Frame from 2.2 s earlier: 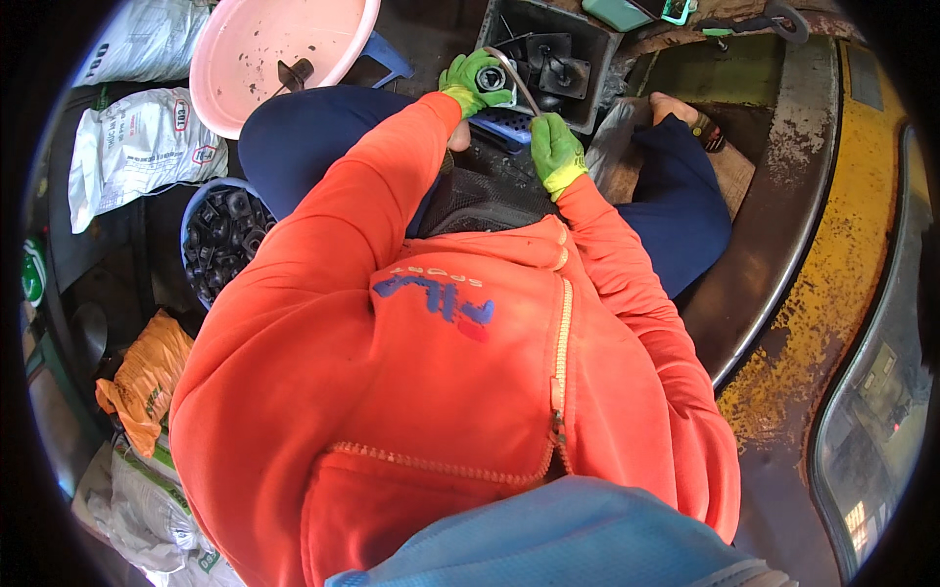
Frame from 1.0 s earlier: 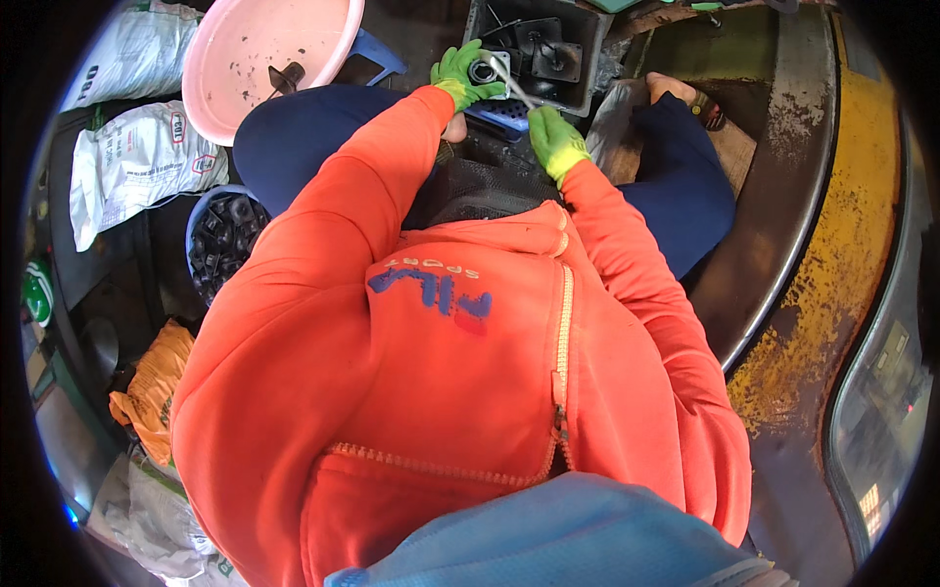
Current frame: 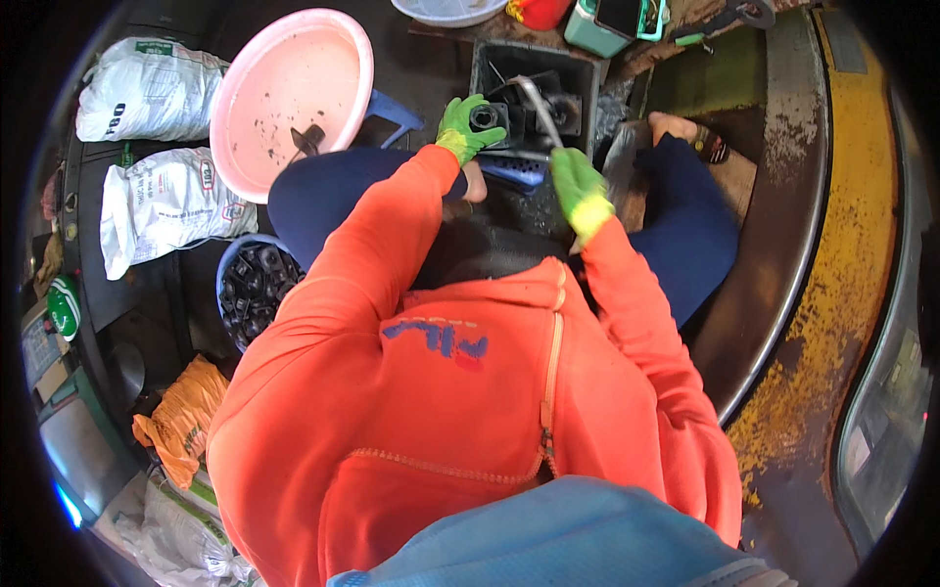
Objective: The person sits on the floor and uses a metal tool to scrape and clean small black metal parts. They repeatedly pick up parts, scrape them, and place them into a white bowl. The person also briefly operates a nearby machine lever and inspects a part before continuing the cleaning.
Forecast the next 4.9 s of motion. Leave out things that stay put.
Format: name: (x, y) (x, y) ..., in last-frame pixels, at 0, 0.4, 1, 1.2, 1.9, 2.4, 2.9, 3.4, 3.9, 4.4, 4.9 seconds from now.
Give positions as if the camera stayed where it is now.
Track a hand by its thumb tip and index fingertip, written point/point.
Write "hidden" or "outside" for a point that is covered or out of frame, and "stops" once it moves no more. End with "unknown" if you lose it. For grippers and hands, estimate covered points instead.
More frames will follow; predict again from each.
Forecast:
bent metal scraper tool: (545, 116) (642, 116) (625, 113) (635, 117) (550, 93) (510, 106) (505, 149) (508, 126) (512, 133) (512, 142) (511, 141)
black square flanged part: (488, 119) (469, 5) hidden hidden hidden hidden hidden hidden hidden hidden hidden
black square flanged part: (540, 87) (540, 87) (541, 86) (539, 88) (498, 110) (486, 125) stops
left hand: (496, 129)/(481, 98) (469, 13)/(436, 4) (535, 89)/(527, 77) (550, 92)/(538, 85) (518, 129)/(501, 92) (500, 139)/(481, 108) stops
right hand: (560, 161)/(559, 165) (635, 161)/(617, 174) (619, 153)/(604, 166) (623, 147)/(605, 159) (553, 127)/(547, 133) (532, 161)/(532, 158) (528, 170)/(532, 169) (522, 163)/(525, 165) (528, 167)/(535, 171) stops

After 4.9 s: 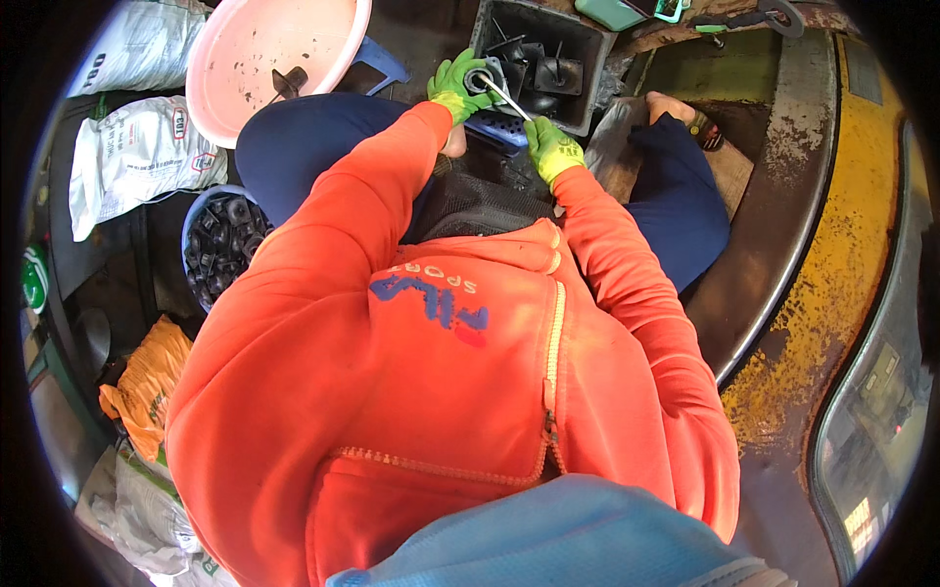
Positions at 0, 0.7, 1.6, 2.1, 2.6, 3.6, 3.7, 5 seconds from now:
bent metal scraper tool: (507, 98) (514, 95) (619, 79) (660, 83) (659, 87) (504, 96) stops
black square flanged part: (480, 81) (482, 80) (468, 8) outside hidden hidden hidden hidden
black square flanged part: (558, 76) (558, 76) (558, 76) (558, 76) (560, 82) (481, 78) stops
left hand: (494, 99)/(480, 64) (494, 100)/(481, 66) (495, 14)/outside outside (555, 105)/(549, 93) (487, 96)/(477, 57) (494, 100)/(483, 61) (496, 98)/(481, 58)
right hand: (524, 122)/(532, 128) (522, 128)/(529, 135) (617, 133)/(613, 135) (645, 120)/(628, 131) (647, 122)/(622, 124) (518, 120)/(521, 123) stops

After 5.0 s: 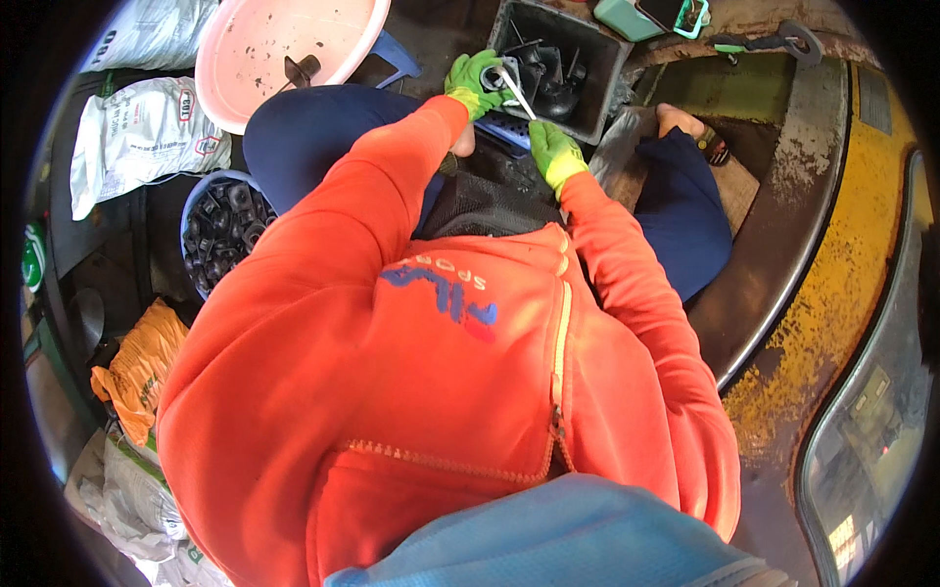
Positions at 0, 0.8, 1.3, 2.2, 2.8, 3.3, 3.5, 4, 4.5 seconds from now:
bent metal scraper tool: (519, 95) (514, 108) (521, 97) (516, 105) (695, 104) (655, 97) (620, 88) (516, 101) (519, 104)
black square flanged part: (496, 79) (498, 79) (496, 78) (497, 85) outside hidden hidden hidden hidden
black square flanged part: (523, 82) (523, 82) (523, 82) (523, 82) (523, 82) (534, 79) (548, 68) (490, 85) (500, 79)
left hand: (509, 100)/(497, 59) (508, 97)/(496, 60) (509, 97)/(499, 61) (503, 103)/(496, 68) outside (538, 74)/(522, 71) (522, 56)/(511, 64) (472, 92)/(459, 69) (513, 92)/(503, 65)
right hand: (534, 126)/(536, 131) (525, 134)/(524, 141) (534, 125)/(534, 129) (532, 133)/(534, 141) (675, 141)/(657, 154) (644, 131)/(626, 146) (614, 121)/(597, 132) (528, 129)/(530, 136) (536, 131)/(539, 140)

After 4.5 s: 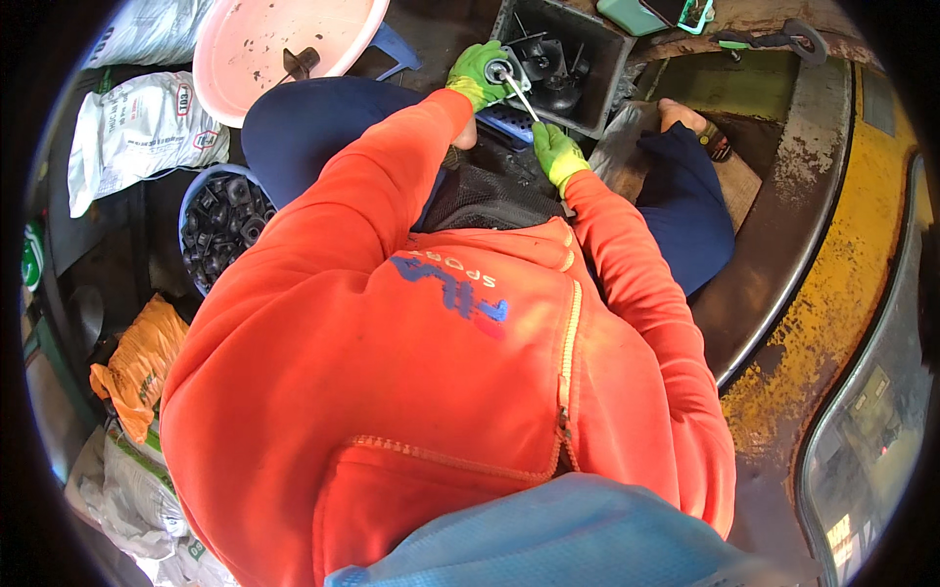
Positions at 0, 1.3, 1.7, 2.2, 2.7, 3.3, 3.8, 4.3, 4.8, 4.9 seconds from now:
bent metal scraper tool: (521, 97) (534, 78) (529, 92) (535, 79) (525, 92) (528, 89) (516, 98) (513, 105) (656, 99) (666, 92)
black square flanged part: (502, 72) (505, 73) (504, 74) (506, 75) (503, 73) (504, 75) (504, 77) (504, 75) outside outside
left hand: (515, 85)/(505, 58) (515, 93)/(506, 61) (515, 94)/(506, 60) (514, 96)/(508, 62) (514, 92)/(504, 59) (511, 94)/(503, 58) (514, 93)/(507, 57) (509, 96)/(502, 60) outside outside
right hand: (538, 125)/(541, 134) (544, 121)/(544, 125) (540, 125)/(542, 138) (542, 121)/(539, 123) (538, 121)/(537, 125) (535, 124)/(526, 137) (531, 127)/(526, 141) (526, 128)/(523, 142) (643, 137)/(624, 151) (652, 133)/(626, 142)

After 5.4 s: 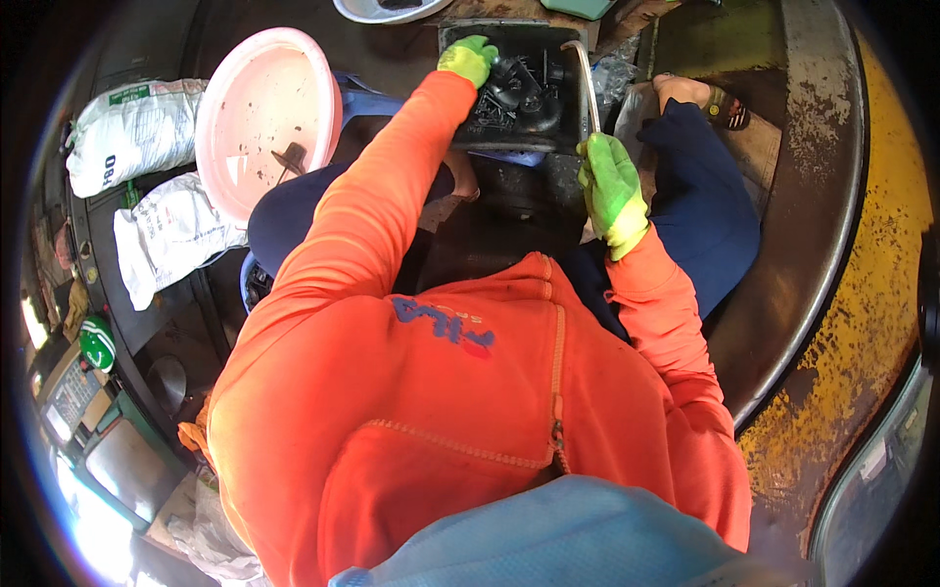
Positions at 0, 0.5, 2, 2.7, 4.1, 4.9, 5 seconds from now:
bent metal scraper tool: (590, 90) (490, 130) (491, 138) (490, 117) (494, 137) (626, 87) (628, 86)
black square flanged part: (504, 72) (459, 121) (469, 113) (470, 115) (470, 117) (405, 1) (401, 1)
left hand: (499, 52)/(489, 43) (443, 121)/(430, 94) (486, 125)/(465, 92) (488, 126)/(466, 94) (486, 129)/(467, 95) (453, 2)/outside (460, 26)/(430, 7)
right hand: (594, 139)/(579, 147) (515, 157)/(526, 158) (516, 159)/(529, 166) (508, 159)/(517, 161) (510, 165)/(519, 175) (619, 147)/(599, 144) (624, 141)/(604, 140)

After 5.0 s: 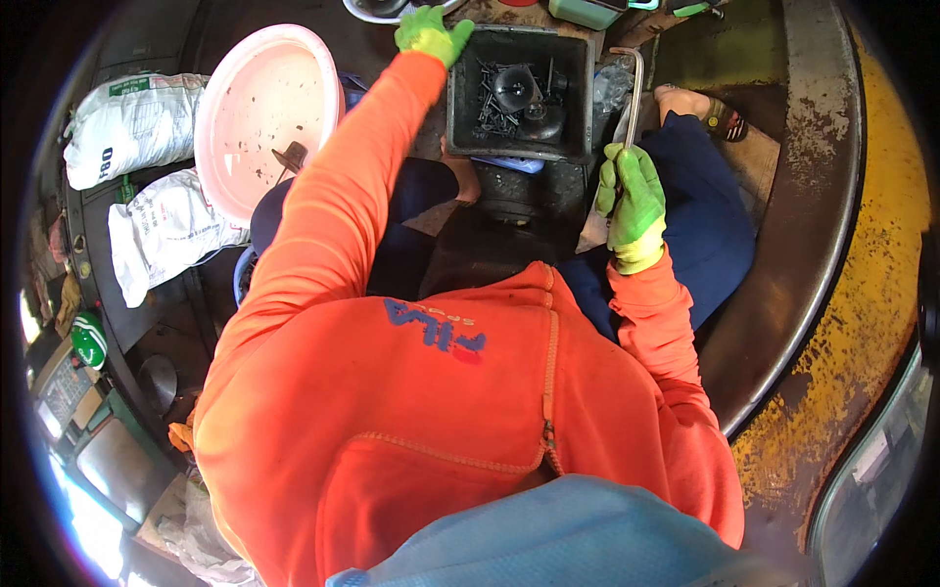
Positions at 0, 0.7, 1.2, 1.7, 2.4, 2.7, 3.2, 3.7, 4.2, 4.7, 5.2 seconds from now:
bent metal scraper tool: (636, 98) (573, 92) (504, 154) (491, 152) (493, 131) (475, 134) (437, 116) (475, 105) (667, 124) outside (287, 132)
black square flanged part: (411, 3) outside outside hidden hidden hidden hidden hidden hidden hidden hidden
black square flanged part: hidden hidden hidden hidden hidden hidden hidden hidden hidden outside (313, 129)
left hand: (467, 30)/(439, 10) (526, 91)/(510, 89) (507, 111)/(525, 109) (480, 80)/(486, 100) (493, 71)/(495, 94) (472, 78)/(467, 106) (404, 60)/(424, 73) (466, 38)/(487, 48) (675, 51)/(701, 75) (499, 5)/outside (309, 136)/(307, 142)
right hand: (629, 152)/(610, 151) (579, 144)/(562, 149) (539, 195)/(539, 177) outside unknown

